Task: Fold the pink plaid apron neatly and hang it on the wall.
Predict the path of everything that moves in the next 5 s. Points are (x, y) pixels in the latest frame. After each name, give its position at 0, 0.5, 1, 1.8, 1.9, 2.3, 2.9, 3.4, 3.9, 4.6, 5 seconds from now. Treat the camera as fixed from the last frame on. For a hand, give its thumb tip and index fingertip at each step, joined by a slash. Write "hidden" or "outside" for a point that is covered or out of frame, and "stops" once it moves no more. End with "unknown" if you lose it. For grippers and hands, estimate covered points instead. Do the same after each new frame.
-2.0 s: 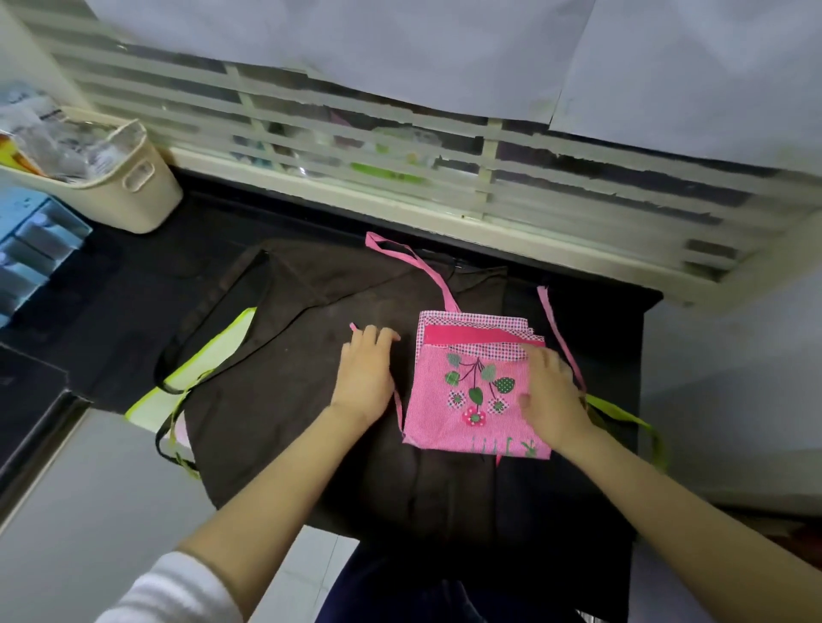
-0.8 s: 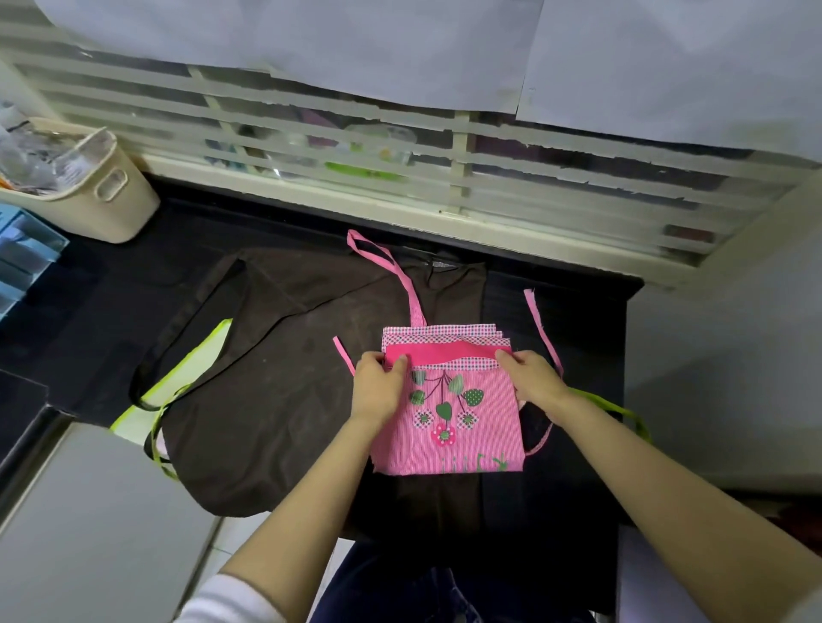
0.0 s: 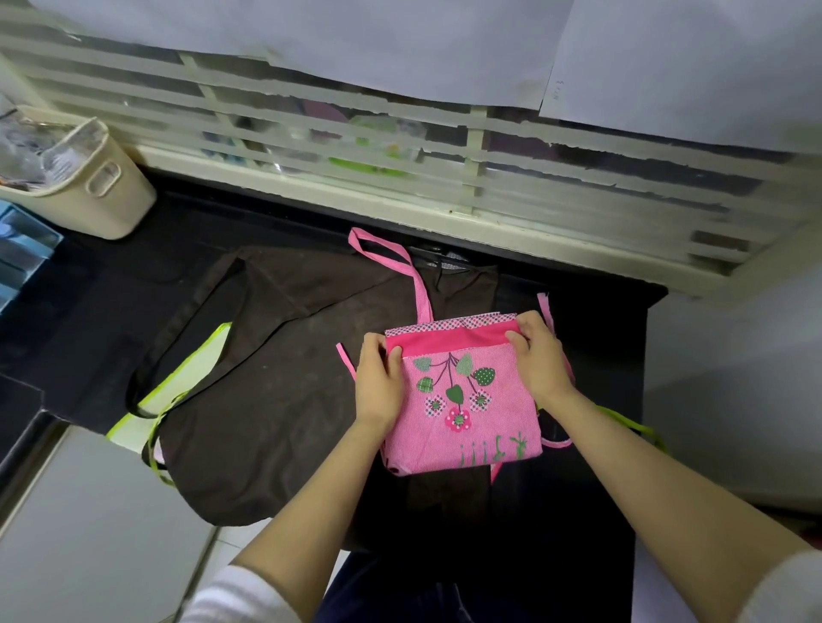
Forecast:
pink plaid apron: (460, 393) (458, 394) (452, 394) (456, 396) (456, 396) (456, 397) (454, 395) (449, 396) (443, 386) (445, 378) (442, 379)
left hand: (395, 346)/(394, 354) (394, 353)/(387, 345) (448, 401)/(437, 360) (406, 465)/(390, 444) (400, 472)/(389, 461) (360, 470)/(346, 481) (457, 478)/(446, 414) (411, 429)/(413, 434) (385, 378)/(376, 390) (400, 377)/(407, 350) (427, 395)/(420, 375)
right hand: (512, 329)/(511, 333) (509, 333)/(514, 327) (481, 405)/(486, 358) (472, 472)/(445, 428) (473, 471)/(446, 429) (477, 470)/(447, 427) (494, 449)/(477, 403) (502, 429)/(484, 419) (484, 371)/(498, 377) (478, 353)/(498, 344) (491, 350)/(490, 323)

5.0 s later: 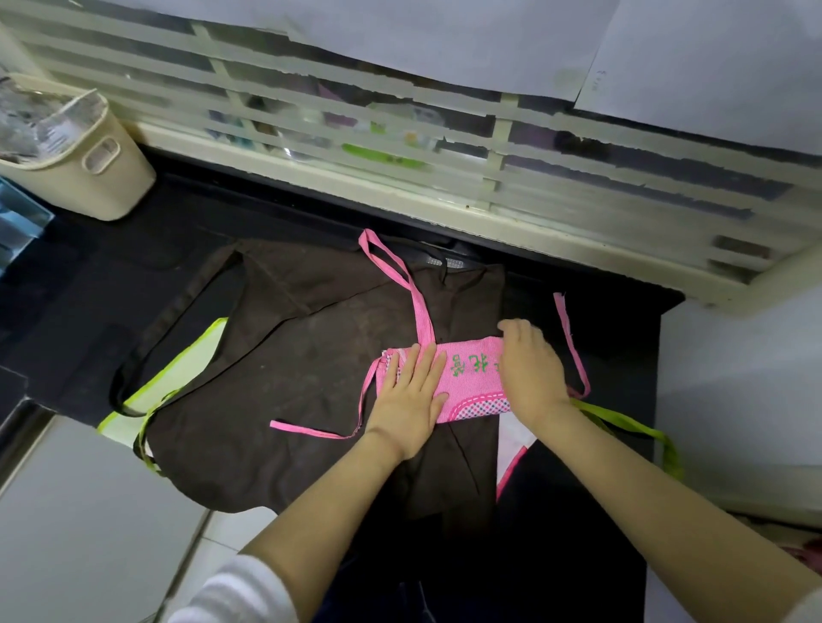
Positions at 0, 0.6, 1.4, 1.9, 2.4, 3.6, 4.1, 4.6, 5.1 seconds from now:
pink plaid apron: (452, 379) (450, 382) (468, 423) (477, 450) (475, 449) (470, 460) (468, 455) (474, 455) (477, 455)
left hand: (436, 395)/(427, 374) (431, 401)/(414, 370) (450, 453)/(462, 436) (451, 504)/(501, 455) (445, 502)/(499, 452) (439, 458)/(433, 460) (437, 470)/(436, 435) (468, 469)/(460, 424) (465, 455)/(461, 429)
right hand: (504, 350)/(503, 323) (463, 402)/(483, 339) (498, 425)/(495, 421) (514, 490)/(520, 492) (580, 587)/(583, 528) (487, 448)/(502, 451) (481, 436)/(503, 446) (512, 424)/(507, 426) (509, 513)/(494, 506)

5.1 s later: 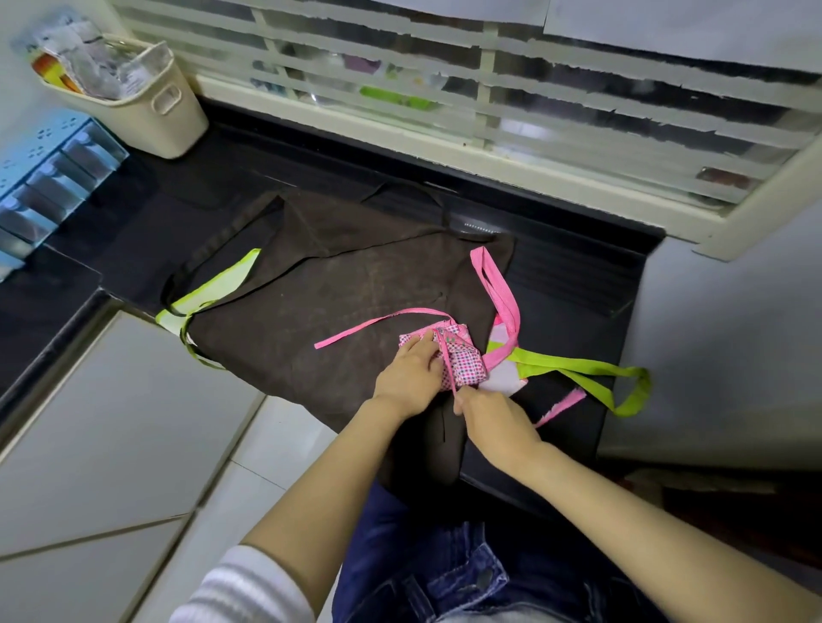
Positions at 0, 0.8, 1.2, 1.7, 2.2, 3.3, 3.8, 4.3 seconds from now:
pink plaid apron: (450, 356) (454, 352) (456, 348) (458, 354) (481, 346) (471, 330) (473, 348) (487, 386)
left hand: (439, 354)/(441, 338) (451, 362)/(436, 325) (449, 356)/(435, 318) (424, 306)/(429, 274) (445, 295)/(446, 314) (468, 379)/(471, 398) (446, 329)/(438, 333) (463, 412)/(456, 412)
right hand: (470, 402)/(460, 399) (448, 370)/(449, 377) (445, 359)/(453, 375) (473, 367)/(478, 370) (506, 365)/(497, 339) (493, 336)/(495, 321) (484, 349)/(486, 331) (507, 391)/(487, 375)

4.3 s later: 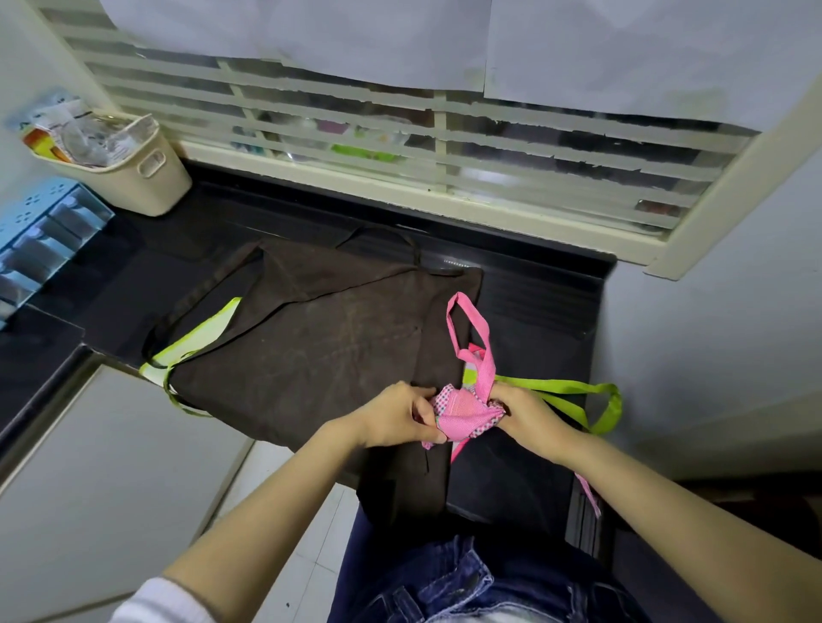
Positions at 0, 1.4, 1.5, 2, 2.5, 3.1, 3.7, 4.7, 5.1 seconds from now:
pink plaid apron: (464, 412) (445, 411) (445, 412) (444, 414) (441, 414) (441, 414) (436, 422) (439, 439) (438, 442)
left hand: (442, 440)/(436, 441) (401, 442)/(399, 439) (401, 440)/(398, 439) (394, 453)/(394, 446) (400, 454)/(399, 449) (404, 456)/(403, 451) (414, 447)/(405, 450) (413, 444)/(411, 436) (408, 444)/(413, 446)
right hand: (484, 416)/(464, 402) (512, 426)/(499, 429) (506, 414)/(490, 405) (491, 389)/(488, 386) (441, 318)/(435, 299) (449, 379)/(457, 391) (425, 382)/(424, 389) (434, 392)/(431, 399) (429, 404)/(434, 414)

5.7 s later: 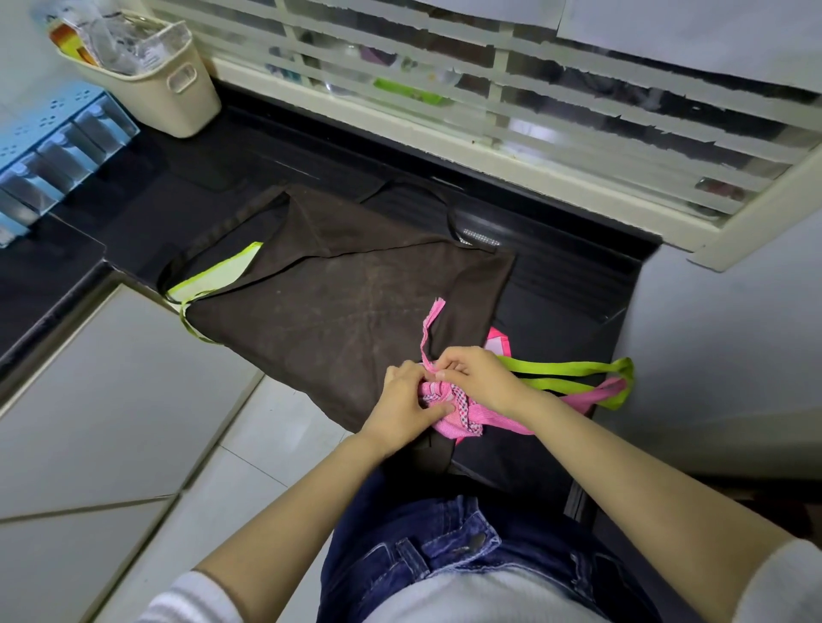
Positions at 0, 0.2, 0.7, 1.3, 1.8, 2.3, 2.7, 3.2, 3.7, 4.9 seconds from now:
left hand: (451, 405)/(438, 379) (418, 416)/(403, 382) (403, 396)/(394, 417) (422, 383)/(421, 366) (434, 372)/(437, 375) (430, 374)/(435, 372) (441, 390)/(445, 374) (424, 377)/(440, 385) (426, 372)/(430, 378) (400, 354)/(408, 349)
right hand: (435, 375)/(432, 378) (435, 380)/(431, 382) (435, 378)/(430, 379) (440, 373)/(432, 374) (436, 360)/(440, 380) (440, 367)/(431, 363) (442, 383)/(441, 373) (436, 382)/(439, 375) (436, 373)/(449, 376) (449, 379)/(459, 381)

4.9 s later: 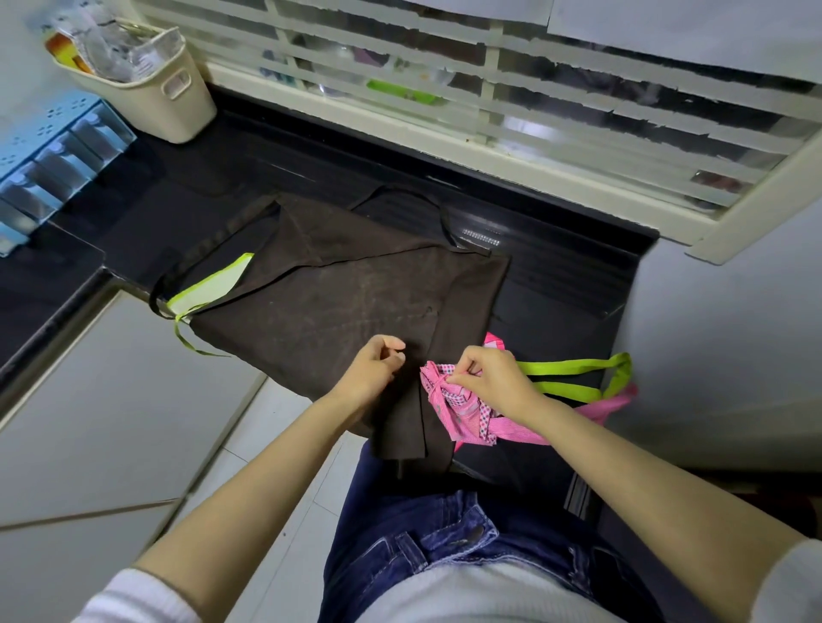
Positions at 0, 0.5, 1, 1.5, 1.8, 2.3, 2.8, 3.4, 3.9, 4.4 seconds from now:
pink plaid apron: (459, 406) (463, 408) (460, 408) (462, 409) (455, 400) (465, 393) (469, 394) (469, 390) (467, 398) (469, 391)
left hand: (397, 354)/(405, 349) (430, 354)/(433, 366) (375, 366)/(367, 364) (424, 361)/(435, 370) (433, 345)/(448, 357) (435, 368)/(445, 383) (450, 370)/(458, 384) (441, 360)/(457, 365) (434, 351)/(453, 354) (448, 367)/(462, 374)
right hand: (447, 378)/(457, 380) (450, 379)/(457, 382) (448, 377)/(451, 380) (451, 378)/(451, 381) (456, 363)/(459, 369) (481, 361)/(484, 375) (450, 347)/(451, 353) (450, 367)/(448, 369) (465, 368)/(465, 373) (458, 360)/(457, 363)

